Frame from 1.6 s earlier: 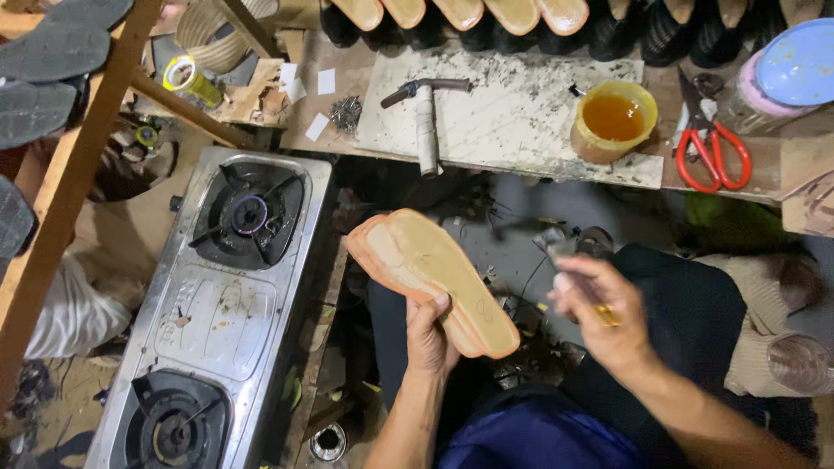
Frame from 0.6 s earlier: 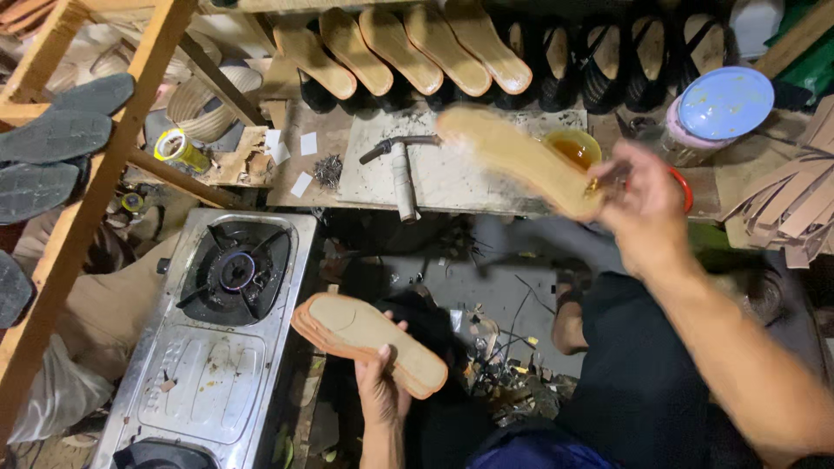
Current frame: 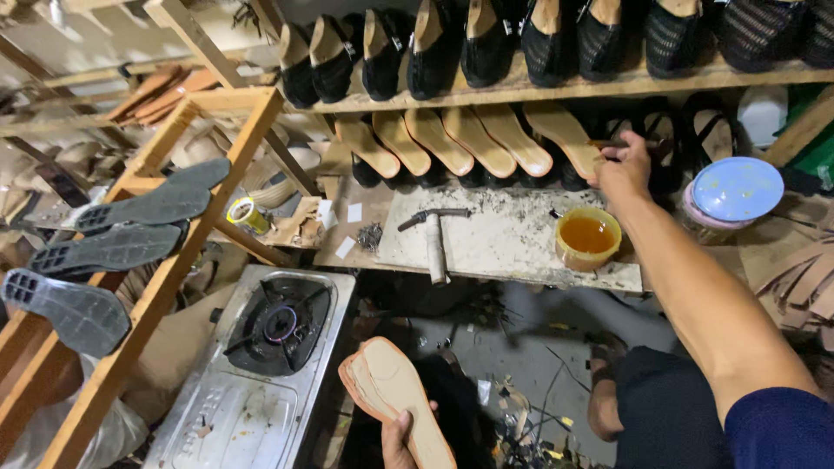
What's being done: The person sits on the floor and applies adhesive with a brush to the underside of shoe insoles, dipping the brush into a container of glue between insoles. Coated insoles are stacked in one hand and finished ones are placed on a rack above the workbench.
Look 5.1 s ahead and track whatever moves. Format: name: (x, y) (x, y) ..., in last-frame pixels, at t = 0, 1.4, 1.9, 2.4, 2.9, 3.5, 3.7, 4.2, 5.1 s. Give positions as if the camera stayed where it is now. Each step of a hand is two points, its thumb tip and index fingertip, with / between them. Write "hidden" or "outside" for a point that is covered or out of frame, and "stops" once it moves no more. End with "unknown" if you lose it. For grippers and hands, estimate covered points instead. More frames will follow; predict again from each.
glue brush with purple and yellow handle: (618, 146) (617, 153) (624, 206) (630, 206) (545, 320) (526, 396) (520, 456) (637, 241) (563, 303)
stack of tan insoles: (395, 401) (398, 401) (417, 409) (450, 413) (492, 410) (483, 393) (466, 387) (444, 397) (485, 407)
tan insole with orange edge: (564, 135) (567, 173) stops
tan insole with orange edge: (404, 400) (407, 400) (424, 408) (463, 415) (509, 413) (498, 395) (479, 387) (457, 399) (501, 411)
left hand: (402, 412)/(409, 388) (407, 412)/(407, 389) (423, 407)/(447, 390) (460, 417)/(464, 392) (502, 430)/(508, 391) (474, 403)/(498, 381) (467, 394)/(487, 373) (440, 404)/(475, 387) (485, 425)/(498, 387)
right hand: (598, 164)/(623, 130) (594, 171)/(613, 142) (615, 214)/(617, 210) (621, 217)/(627, 225) (531, 337)/(536, 325) (517, 419)/(521, 407) outside/(510, 456) (603, 255)/(609, 249) (552, 325)/(549, 316)

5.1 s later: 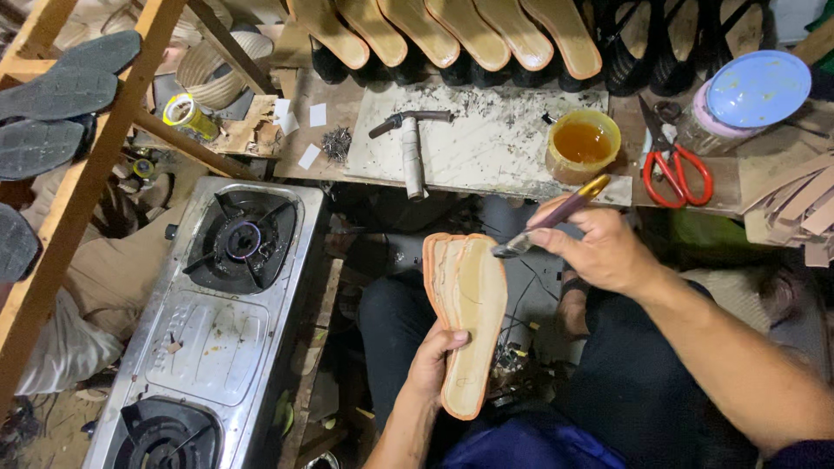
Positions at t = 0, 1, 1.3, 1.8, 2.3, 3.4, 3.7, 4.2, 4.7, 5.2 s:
glue brush with purple and yellow handle: (553, 216) (507, 284) (508, 336) (495, 376) (562, 249) (560, 285) (492, 354) (498, 341) (597, 238) (687, 37)
stack of tan insoles: (461, 319) (441, 298) (421, 292) (430, 289) (478, 318) (399, 310) (383, 292) (386, 315) (381, 318) (370, 320)
tan insole with orange edge: (477, 323) (458, 297) (436, 290) (447, 287) (497, 323) (429, 318) (408, 303) (447, 306) (518, 209) (624, 25)
tan insole with orange edge: hidden hidden hidden hidden hidden hidden hidden (394, 311) (388, 318) (377, 321)
left hand: (461, 336)/(475, 300) (450, 309)/(457, 279) (430, 298)/(428, 270) (445, 296)/(438, 264) (490, 343)/(497, 299) (432, 337)/(428, 297) (448, 317)/(423, 282) (453, 331)/(427, 299) (403, 326)/(400, 301) (391, 321)/(392, 309)
right hand: (538, 239)/(535, 229) (498, 306)/(498, 297) (494, 352)/(491, 341) (487, 379)/(480, 361) (539, 253)/(545, 244) (540, 296)/(541, 282) (482, 384)/(486, 338) (497, 384)/(511, 318) (581, 268)/(604, 212) (654, 54)/(702, 11)

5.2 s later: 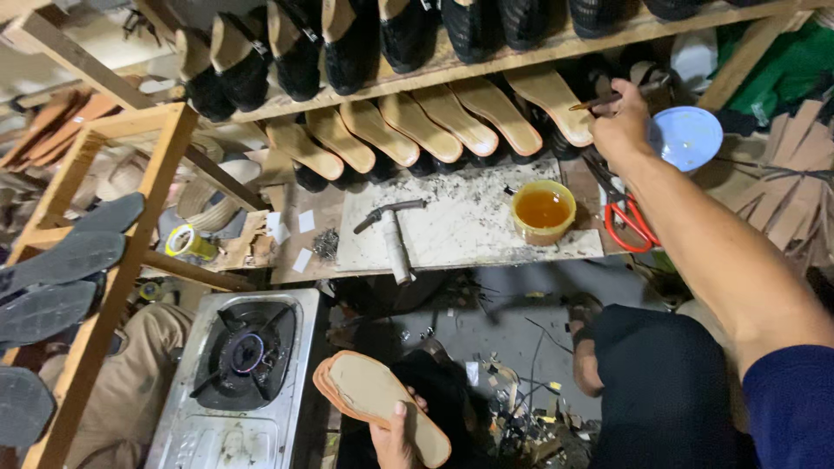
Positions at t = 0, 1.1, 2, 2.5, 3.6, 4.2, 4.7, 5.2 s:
glue brush with purple and yellow handle: (606, 100) (601, 112) (599, 109) (562, 152) (513, 289) (501, 332) (493, 428) (580, 208)
stack of tan insoles: (380, 404) (380, 399) (380, 399) (383, 399) (470, 394) (477, 392) (445, 376) (424, 391)
tan insole with orange edge: (551, 100) (543, 105) (539, 106) (524, 136) stops
tan insole with orange edge: (388, 404) (387, 399) (388, 399) (391, 398) (481, 395) (486, 394) (456, 375) (434, 392)
left hand: (401, 401)/(401, 388) (398, 397)/(394, 383) (399, 395)/(398, 384) (397, 398)/(399, 381) (478, 411)/(471, 364) (483, 407)/(480, 356) (438, 375)/(449, 351) (414, 393)/(436, 364)
right hand: (583, 117)/(611, 79) (586, 134)/(601, 97) (587, 123)/(599, 94) (552, 162)/(550, 155) (500, 312)/(504, 298) (493, 354)/(492, 343) (490, 451)/(482, 431) (553, 226)/(559, 222)

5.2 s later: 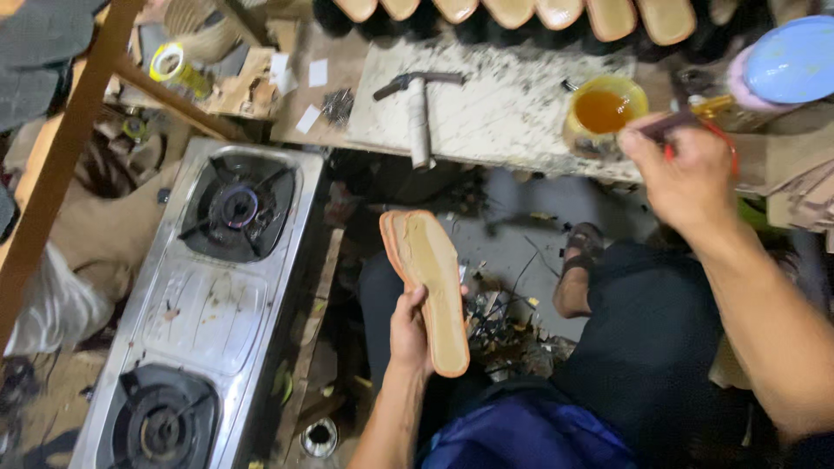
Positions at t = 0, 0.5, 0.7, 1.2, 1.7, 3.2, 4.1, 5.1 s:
glue brush with purple and yellow handle: (667, 125) (660, 91) (653, 120) (554, 210) (525, 324) (526, 292) outside (660, 71)
stack of tan insoles: (427, 289) (430, 297) (446, 296) (472, 291) (460, 276) (388, 269) (382, 302) (408, 302)
tan insole with orange edge: (438, 292) (444, 302) (460, 300) (488, 297) (467, 276) (438, 263) outside outside
tan insole with orange edge: hidden hidden hidden hidden hidden (387, 257) (387, 301) (413, 303)
left hand: (418, 288)/(444, 265) (425, 297)/(444, 271) (440, 297)/(455, 264) (464, 301)/(480, 260) (453, 274)/(468, 249) (439, 281)/(422, 247) (385, 300)/(388, 273) (399, 292)/(415, 275)
right hand: (626, 141)/(631, 138) (640, 105)/(654, 102) (624, 144)/(631, 141) (538, 229)/(535, 222) (510, 339)/(507, 328) (514, 323)/(522, 273) (755, 14)/outside (651, 79)/(655, 73)

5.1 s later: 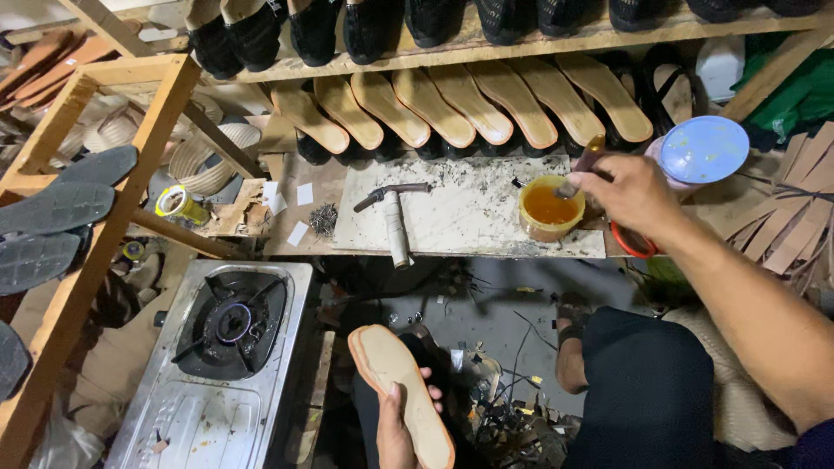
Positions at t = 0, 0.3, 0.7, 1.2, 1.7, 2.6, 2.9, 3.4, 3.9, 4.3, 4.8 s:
glue brush with purple and yellow handle: (581, 169) (570, 178) (595, 182) (503, 308) (521, 300) (496, 396) (501, 437) (602, 205) (585, 172) (532, 272) (508, 350)
stack of tan insoles: (401, 395) (415, 396) (430, 400) (463, 391) (476, 393) (444, 369) (436, 366) (419, 378) (419, 389) (465, 385) (448, 370)
tan insole with orange edge: (407, 395) (420, 396) (435, 400) (471, 393) (482, 395) (453, 370) (445, 366) (428, 378) (433, 390) (478, 392) (464, 374)
left hand: (392, 385)/(406, 365) (408, 388)/(419, 366) (428, 398)/(438, 368) (468, 399)/(466, 353) (481, 406)/(480, 355) (437, 368)/(446, 334) (426, 364)/(435, 332) (410, 380)/(416, 344) (413, 389)/(412, 351) (458, 392)/(467, 347) (446, 372)/(446, 334)
right hand: (575, 177)/(579, 171) (562, 185)/(577, 185) (584, 195)/(588, 194) (494, 325)/(499, 307) (498, 316)/(503, 299) (488, 418)/(483, 404) (497, 453)/(484, 435) (576, 222)/(583, 214) (569, 185)/(580, 184) (521, 294)/(517, 285) (500, 373)/(498, 362)

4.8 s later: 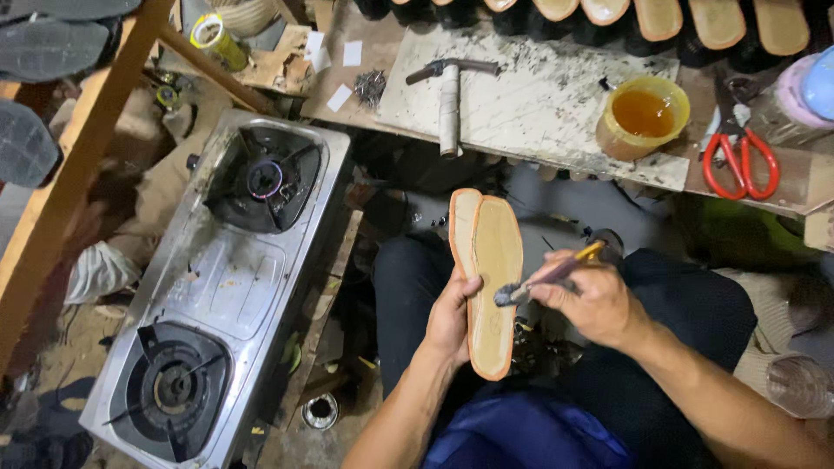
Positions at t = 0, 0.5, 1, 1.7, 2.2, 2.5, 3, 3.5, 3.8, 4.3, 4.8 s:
glue brush with purple and yellow handle: (550, 272) (534, 352) (535, 347) (556, 311) (548, 293) (567, 274) outside outside outside outside outside
stack of tan insoles: (478, 279) (428, 252) (433, 261) (414, 256) (439, 270) (455, 273) (402, 292) (395, 282) (408, 284) (404, 283) (408, 291)
tan insole with orange edge: (494, 285) (458, 260) (462, 268) (454, 256) (475, 259) (498, 244) outside outside outside outside (820, 15)
left hand: (476, 280)/(483, 243) (439, 261)/(433, 221) (444, 266)/(435, 222) (446, 270)/(424, 231) (458, 277)/(446, 240) (467, 277)/(463, 244) (408, 294)/(398, 264) (402, 295)/(398, 268) (412, 294)/(407, 268) stops
right hand: (535, 293)/(535, 282) (524, 368)/(518, 353) (530, 353)/(524, 332) (535, 321)/(551, 288) (541, 319)/(551, 267) (558, 298)/(571, 241) outside outside outside outside outside

